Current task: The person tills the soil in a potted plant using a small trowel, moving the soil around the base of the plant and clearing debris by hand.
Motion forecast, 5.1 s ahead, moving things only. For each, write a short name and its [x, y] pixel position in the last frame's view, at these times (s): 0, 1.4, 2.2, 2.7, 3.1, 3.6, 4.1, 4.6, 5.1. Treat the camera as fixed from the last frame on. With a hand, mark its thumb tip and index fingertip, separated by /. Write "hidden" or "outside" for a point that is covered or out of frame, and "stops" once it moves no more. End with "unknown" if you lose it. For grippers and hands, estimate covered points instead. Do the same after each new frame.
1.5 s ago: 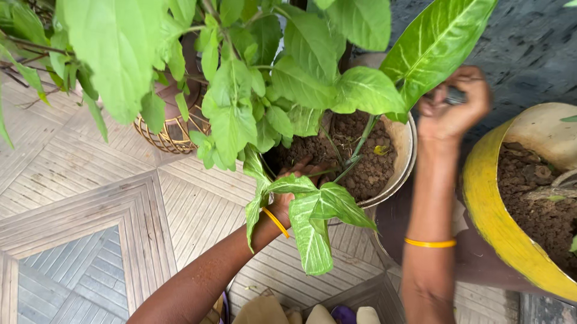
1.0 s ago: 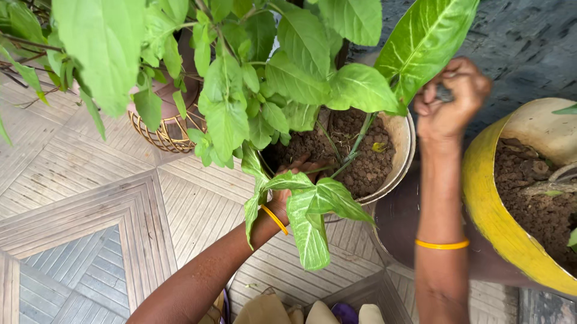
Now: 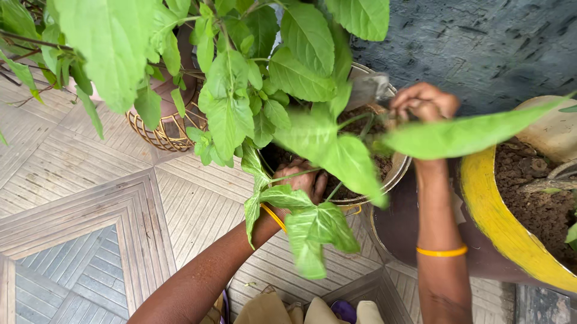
small metal trowel with dark handle: [386, 94] hidden [416, 141] [449, 169] [408, 137] [413, 147] [411, 201] [341, 186] [342, 182]
left hand: [322, 180]/[321, 168] [324, 180]/[326, 166] [330, 178]/[328, 158] [332, 176]/[329, 156] [335, 179]/[332, 146] [374, 156]/[352, 128] [342, 120]/[319, 109] [337, 135]/[334, 112] [311, 155]/[311, 137]
right hand: [418, 98]/[407, 101] [395, 122]/[383, 119] [444, 173]/[428, 168] [469, 225]/[452, 208] [411, 156]/[397, 156] [439, 177]/[419, 178] [475, 281]/[449, 258] [388, 236]/[377, 235] [390, 192]/[371, 164]

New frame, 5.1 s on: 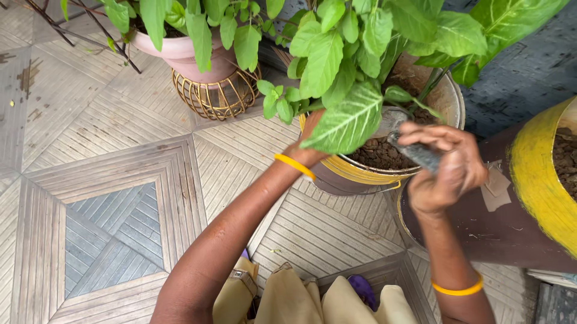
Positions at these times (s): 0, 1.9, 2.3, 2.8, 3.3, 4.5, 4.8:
small metal trowel with dark handle: [404, 144] [513, 154] [451, 118] [431, 177] hidden [444, 129] [476, 112]
left hand: [358, 129]/[359, 112] [359, 169]/[357, 136] [379, 181]/[364, 133] [438, 118]/[409, 121] [396, 133]/[394, 121] [422, 87]/[421, 61] [357, 136]/[357, 125]
right hand: [455, 152]/[433, 130] [552, 152]/[509, 137] outside/[528, 131] [470, 180]/[447, 156] [505, 110]/[464, 91] [554, 131]/[504, 144] [517, 112]/[484, 123]

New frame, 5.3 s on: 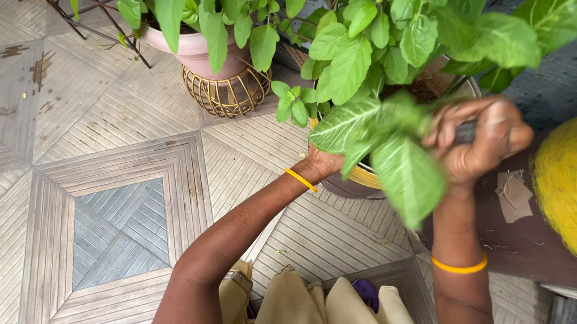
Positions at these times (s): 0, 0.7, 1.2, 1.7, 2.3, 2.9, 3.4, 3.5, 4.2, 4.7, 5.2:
small metal trowel with dark handle: [455, 133] [441, 116] [416, 134] [457, 119] [435, 99] [516, 136] [499, 119] [497, 117] [496, 114] [496, 112] hidden
left hand: [359, 140]/[362, 128] [425, 136]/[423, 107] [426, 99]/[428, 93] [428, 83]/[421, 80] [416, 102]/[416, 84] [400, 133]/[387, 122] [361, 148]/[346, 103] [362, 145]/[351, 106] [335, 131]/[325, 122] stops
right hand: [477, 131]/[456, 129] [479, 103]/[493, 103] [460, 111]/[444, 107] outside/[560, 87] [470, 63]/[470, 76] [554, 109]/[512, 118] [548, 109]/[516, 115] [552, 114]/[522, 116] [564, 99]/[531, 116] [546, 88]/[516, 107] [555, 84]/[526, 101]

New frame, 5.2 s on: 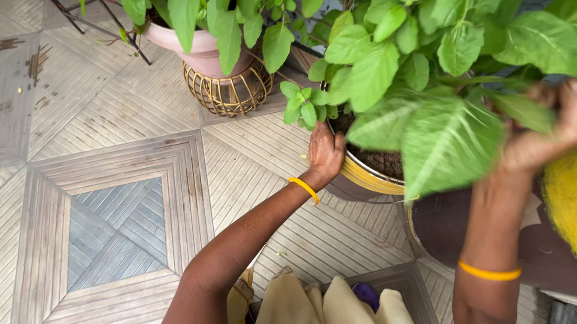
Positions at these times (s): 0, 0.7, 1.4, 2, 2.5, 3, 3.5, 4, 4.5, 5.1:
small metal trowel with dark handle: hidden hidden [513, 135] [490, 135] [474, 134] [452, 152] [426, 173] [446, 113] [464, 107] [476, 116]
left hand: [339, 134]/[330, 125] [338, 137]/[329, 121] [336, 135]/[326, 118] [333, 136]/[323, 122] [338, 136]/[326, 117] [372, 180]/[349, 134] [463, 109]/[447, 87] [486, 73]/[493, 62] [342, 165]/[349, 140] [343, 141]/[325, 121]
right hand: [563, 94]/[533, 111] outside/[549, 125] outside/[569, 133] [556, 94]/[530, 108] outside/[561, 156] [556, 117]/[520, 131] [472, 179]/[459, 171] [498, 75]/[472, 87] [570, 102]/[521, 94] outside/[531, 105]

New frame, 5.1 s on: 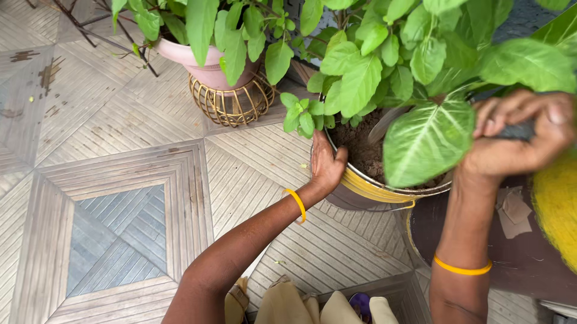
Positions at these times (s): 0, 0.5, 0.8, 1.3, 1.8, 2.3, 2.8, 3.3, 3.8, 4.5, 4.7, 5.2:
small metal trowel with dark handle: [469, 126] [473, 136] [457, 128] [450, 109] [464, 131] [456, 131] [451, 132] [442, 128] [455, 128] [452, 147] [437, 133] [440, 139]
left hand: [342, 149]/[325, 129] [342, 150]/[326, 127] [343, 149]/[329, 134] [343, 151]/[330, 137] [344, 152]/[330, 135] [343, 151]/[329, 136] [345, 151]/[331, 137] [350, 150]/[333, 137] [347, 153]/[333, 135] [348, 152]/[335, 137] [348, 152]/[335, 135] [349, 151]/[332, 130]
right hand: [565, 115]/[521, 116] [557, 134]/[521, 142] [517, 125]/[493, 122] [511, 94]/[494, 94] [520, 120]/[491, 120] [520, 121]/[502, 125] [529, 121]/[517, 115] [446, 111]/[441, 119] [493, 113]/[475, 114] [531, 143]/[502, 147] [477, 114]/[457, 119] [498, 121]/[473, 123]

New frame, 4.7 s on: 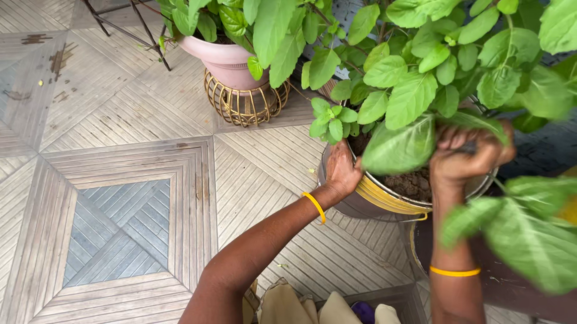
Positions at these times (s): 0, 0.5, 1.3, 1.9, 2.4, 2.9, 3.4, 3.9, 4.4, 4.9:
small metal trowel with dark handle: [455, 146] [459, 152] [467, 150] [480, 162] [458, 145] [453, 142] [454, 138] [466, 130] [462, 130] [468, 126]
left hand: [360, 158]/[348, 141] [361, 157]/[346, 135] [359, 158]/[346, 137] [361, 158]/[348, 139] [358, 155]/[346, 140] [356, 154]/[340, 130] [355, 155]/[344, 133] [356, 153]/[343, 138] stops
right hand: [497, 130]/[477, 133] [519, 138]/[494, 138] [525, 149]/[502, 152] [526, 159]/[508, 162] [534, 139]/[516, 139] [536, 135]/[510, 142] [527, 132]/[508, 138] [538, 113]/[500, 124] [542, 121]/[510, 129] [534, 121]/[496, 122]

